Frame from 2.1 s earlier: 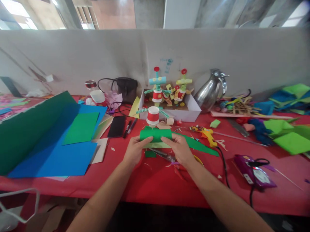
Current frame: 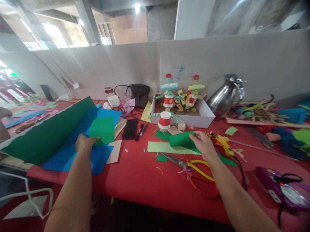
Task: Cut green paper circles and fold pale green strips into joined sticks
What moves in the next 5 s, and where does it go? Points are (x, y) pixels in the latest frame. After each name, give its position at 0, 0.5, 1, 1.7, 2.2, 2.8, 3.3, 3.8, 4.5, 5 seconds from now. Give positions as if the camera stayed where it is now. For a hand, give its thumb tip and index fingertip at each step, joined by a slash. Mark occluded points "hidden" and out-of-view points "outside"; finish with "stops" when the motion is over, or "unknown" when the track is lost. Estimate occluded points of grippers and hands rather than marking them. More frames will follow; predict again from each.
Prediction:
rolled green paper tube: (182, 139) (184, 137) (184, 137) (184, 137) (184, 137) (184, 137) (184, 137) (180, 134) (178, 130) (168, 103)
flat green paper sheet: (112, 130) (139, 137) (163, 143) (167, 136) (168, 134) (169, 136) (138, 123) (123, 123) (106, 124) (106, 124)
right hand: (189, 134)/(191, 134) (167, 150)/(161, 137) (180, 147)/(173, 139) (179, 144)/(175, 141) (185, 133)/(180, 132) (182, 134)/(179, 135) (187, 131)/(185, 131) (190, 133)/(189, 133) (189, 132)/(189, 134) (191, 130)/(189, 132)

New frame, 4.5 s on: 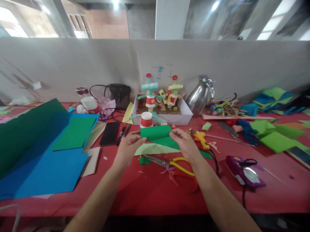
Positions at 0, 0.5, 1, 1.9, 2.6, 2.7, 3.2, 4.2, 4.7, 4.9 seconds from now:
rolled green paper tube: (155, 133) (145, 106) (148, 106) (134, 134) (141, 136) (140, 136) (141, 132) hidden hidden hidden
scissors with yellow and red handles: (168, 165) (168, 165) (168, 165) (168, 165) (168, 165) (168, 165) (168, 165) (167, 171) (164, 172) (164, 173)
left hand: (147, 139)/(145, 142) (136, 105)/(131, 110) (140, 107)/(137, 111) (125, 136)/(121, 139) (132, 136)/(128, 136) (133, 137)/(129, 137) (134, 137)/(133, 139) unknown
right hand: (169, 133)/(169, 135) (170, 131)/(169, 133) (169, 132)/(168, 133) (227, 123)/(226, 124) (182, 156)/(174, 154) (195, 149)/(187, 146) (179, 175)/(170, 166) (182, 178)/(173, 177) (179, 180)/(171, 180) (179, 180)/(170, 179)

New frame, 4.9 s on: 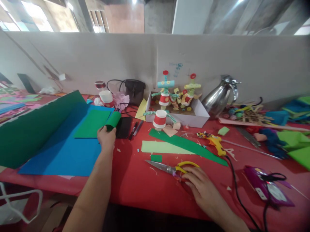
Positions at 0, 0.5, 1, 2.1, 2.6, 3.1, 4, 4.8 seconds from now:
rolled green paper tube: hidden (111, 119) (138, 126) (141, 123) stops
long dark green paper strip: (187, 144) (187, 144) (187, 144) (187, 144) (187, 144) (186, 142) (198, 159) (135, 155)
red paper cup figure with green arms: (160, 119) (160, 119) (160, 119) (160, 119) (160, 119) (160, 119) (160, 119) (139, 130)
right hand: (191, 181)/(181, 178) (188, 181)/(180, 178) (188, 181)/(180, 178) (186, 180)/(178, 177) (191, 151)/(187, 146) (184, 141)/(181, 135) (197, 145)/(189, 146) (144, 132)/(129, 126)

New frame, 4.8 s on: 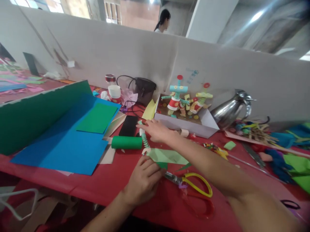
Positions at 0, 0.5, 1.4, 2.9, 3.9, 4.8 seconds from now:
rolled green paper tube: (127, 142) (127, 142) (127, 142) (125, 132) (104, 110) (104, 110)
long dark green paper strip: (167, 167) (198, 183) (214, 184) (184, 199) (188, 156) (193, 227)
red paper cup figure with green arms: (145, 131) (164, 127) (167, 126) stops
left hand: (159, 172)/(168, 172) (161, 174)/(170, 175) (160, 171)/(170, 170) (122, 140)/(122, 129) unknown
right hand: (152, 135)/(137, 126) (165, 133)/(162, 115) (177, 127)/(172, 111) (205, 202)/(195, 187) (200, 170)/(190, 164) (205, 196)/(192, 178)

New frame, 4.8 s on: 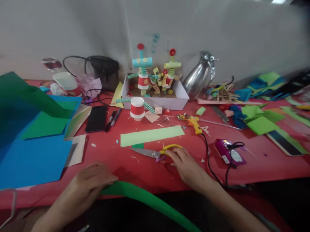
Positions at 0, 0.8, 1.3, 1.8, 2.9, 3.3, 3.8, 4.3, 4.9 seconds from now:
long dark green paper strip: (148, 197) (172, 166) (142, 149) (122, 144) (117, 142) (127, 142) (123, 141) (130, 132) (121, 139)
scissors with yellow and red handles: (159, 155) (176, 136) stops
red bottle cap: (168, 111) (174, 107) (179, 102) (149, 140) (151, 136) stops
black pen: (110, 121) (110, 121) (110, 121) (110, 121) (110, 121) (110, 121) (111, 119) (140, 119) (194, 121)
left hand: (106, 180)/(121, 181) (129, 146)/(131, 149) (126, 142)/(129, 144) (106, 138)/(109, 140) (148, 140)/(151, 134) (110, 119)/(110, 121) (110, 126)/(107, 122) unknown
right hand: (178, 162)/(165, 151) (176, 112)/(174, 112) (183, 101)/(182, 102) (154, 137)/(154, 140) (163, 137)/(160, 137) (164, 134)/(160, 135) (160, 129)/(158, 130) (160, 128)/(154, 121) (182, 111)/(180, 117)

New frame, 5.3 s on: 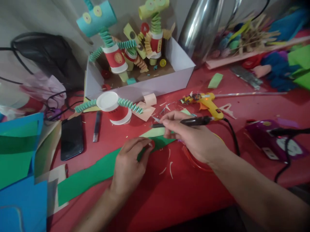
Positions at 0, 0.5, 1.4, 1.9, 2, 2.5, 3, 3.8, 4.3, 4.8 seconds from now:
red bottle cap: (151, 144) (155, 144) stops
black pen: (183, 122) (179, 124) (177, 121) (175, 127) (175, 129) (177, 132) (187, 121) (184, 122) (168, 118) (157, 122)
left hand: (150, 147)/(153, 143) (154, 148)/(156, 141) stops
right hand: (165, 120)/(164, 125) (161, 120)/(161, 126) (166, 128)/(165, 131) (163, 132)/(162, 137) (163, 133)/(163, 139) (164, 140)/(168, 148) (166, 128)/(163, 129) (162, 126)/(157, 121) (154, 125)/(156, 127) (145, 133)/(147, 136)

